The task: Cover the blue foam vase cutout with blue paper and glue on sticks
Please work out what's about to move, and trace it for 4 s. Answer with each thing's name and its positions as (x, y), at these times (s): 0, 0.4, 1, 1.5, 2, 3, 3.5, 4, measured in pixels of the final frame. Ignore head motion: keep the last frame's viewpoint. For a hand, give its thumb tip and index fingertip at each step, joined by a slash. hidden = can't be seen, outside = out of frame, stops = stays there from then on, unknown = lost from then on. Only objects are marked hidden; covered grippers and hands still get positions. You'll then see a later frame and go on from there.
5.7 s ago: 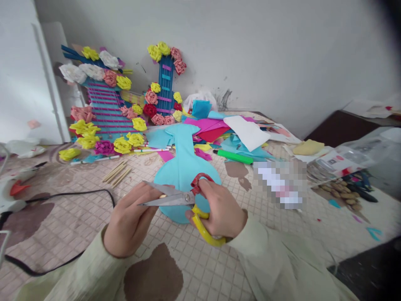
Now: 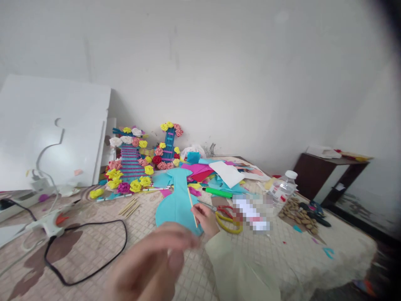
scissors with red and yellow handles: (226, 217) (226, 217) (218, 212) (220, 212) (226, 190) (220, 191) (216, 193) (211, 195)
thin wooden stick: (192, 207) (183, 211) (129, 206) hidden hidden hidden hidden hidden
left hand: (168, 236)/(166, 212) (186, 205)/(188, 212) (134, 210)/(139, 211) (136, 211)/(137, 213) (138, 183)/(138, 184) (135, 179)/(139, 175) (134, 217)/(134, 219) (156, 194)/(159, 194)
right hand: (191, 206)/(192, 212) (183, 218)/(182, 225) (222, 212)/(224, 207) (223, 219)/(223, 214) (224, 197)/(232, 194) (219, 197)/(226, 193) unknown

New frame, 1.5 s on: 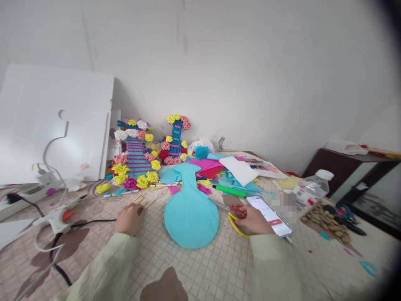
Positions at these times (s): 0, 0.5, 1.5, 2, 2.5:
scissors with red and yellow handles: (233, 214) (242, 190) (235, 192) (232, 194) (228, 198)
left hand: (144, 209)/(144, 210) (145, 180)/(145, 180) (142, 175)/(146, 171) (141, 215)/(141, 218) (164, 192)/(167, 192)
right hand: (237, 221)/(237, 216) (239, 198)/(248, 195) (234, 198)/(241, 194) unknown

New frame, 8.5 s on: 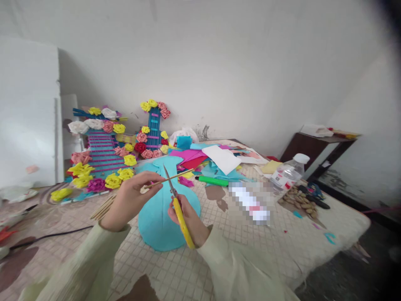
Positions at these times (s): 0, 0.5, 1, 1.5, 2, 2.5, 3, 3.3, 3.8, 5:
left hand: (162, 185)/(164, 183) (163, 185)/(165, 182) (161, 186)/(164, 183) (160, 188)/(159, 179) (165, 188)/(164, 195) stops

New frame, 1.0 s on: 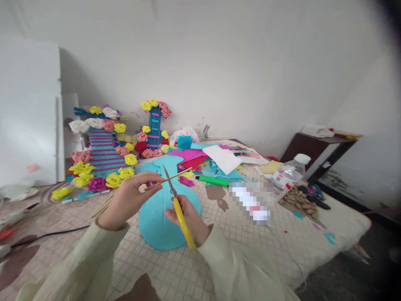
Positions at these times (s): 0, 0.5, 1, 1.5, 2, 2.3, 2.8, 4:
left hand: (162, 185)/(165, 182) (160, 187)/(159, 178) (165, 187)/(164, 194) stops
right hand: (162, 213)/(171, 205) (169, 217)/(173, 202) (169, 223)/(174, 210) (166, 227)/(177, 215) (163, 218)/(168, 210) (164, 217)/(167, 210) stops

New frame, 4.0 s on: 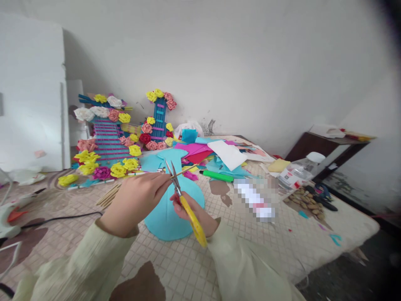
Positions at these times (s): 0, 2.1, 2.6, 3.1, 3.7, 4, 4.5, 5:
scissors with red and yellow handles: (181, 196) (189, 216) (188, 216) (189, 211) (185, 204) stops
thin wooden stick: (175, 175) (189, 213) (187, 206) (185, 199) (183, 183) stops
left hand: (168, 181)/(170, 184) (181, 232)/(192, 205) unknown
right hand: (170, 206)/(172, 202) (179, 217)/(179, 191) (176, 227)/(177, 195) (177, 223)/(181, 190) (172, 223)/(176, 204) (174, 223)/(174, 204) (174, 222)/(171, 202) (171, 221)/(171, 203)

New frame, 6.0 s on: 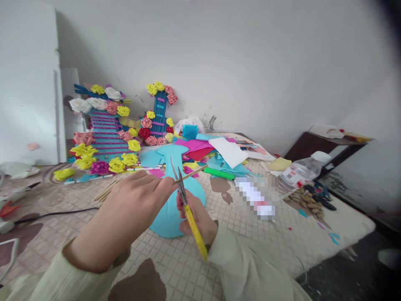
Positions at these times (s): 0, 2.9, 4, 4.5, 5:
scissors with red and yellow handles: (185, 203) (183, 199) (186, 203) (194, 222) (188, 213)
thin wooden stick: (182, 179) (175, 176) (187, 191) (208, 223) (199, 209)
left hand: (164, 189)/(166, 198) (166, 183)/(164, 190) (186, 199)/(184, 188) (200, 247)/(201, 216) (192, 226)/(188, 205)
right hand: (175, 226)/(179, 207) (174, 219)/(177, 205) (178, 212)/(179, 189) (184, 205)/(187, 194) (179, 216)/(179, 197)

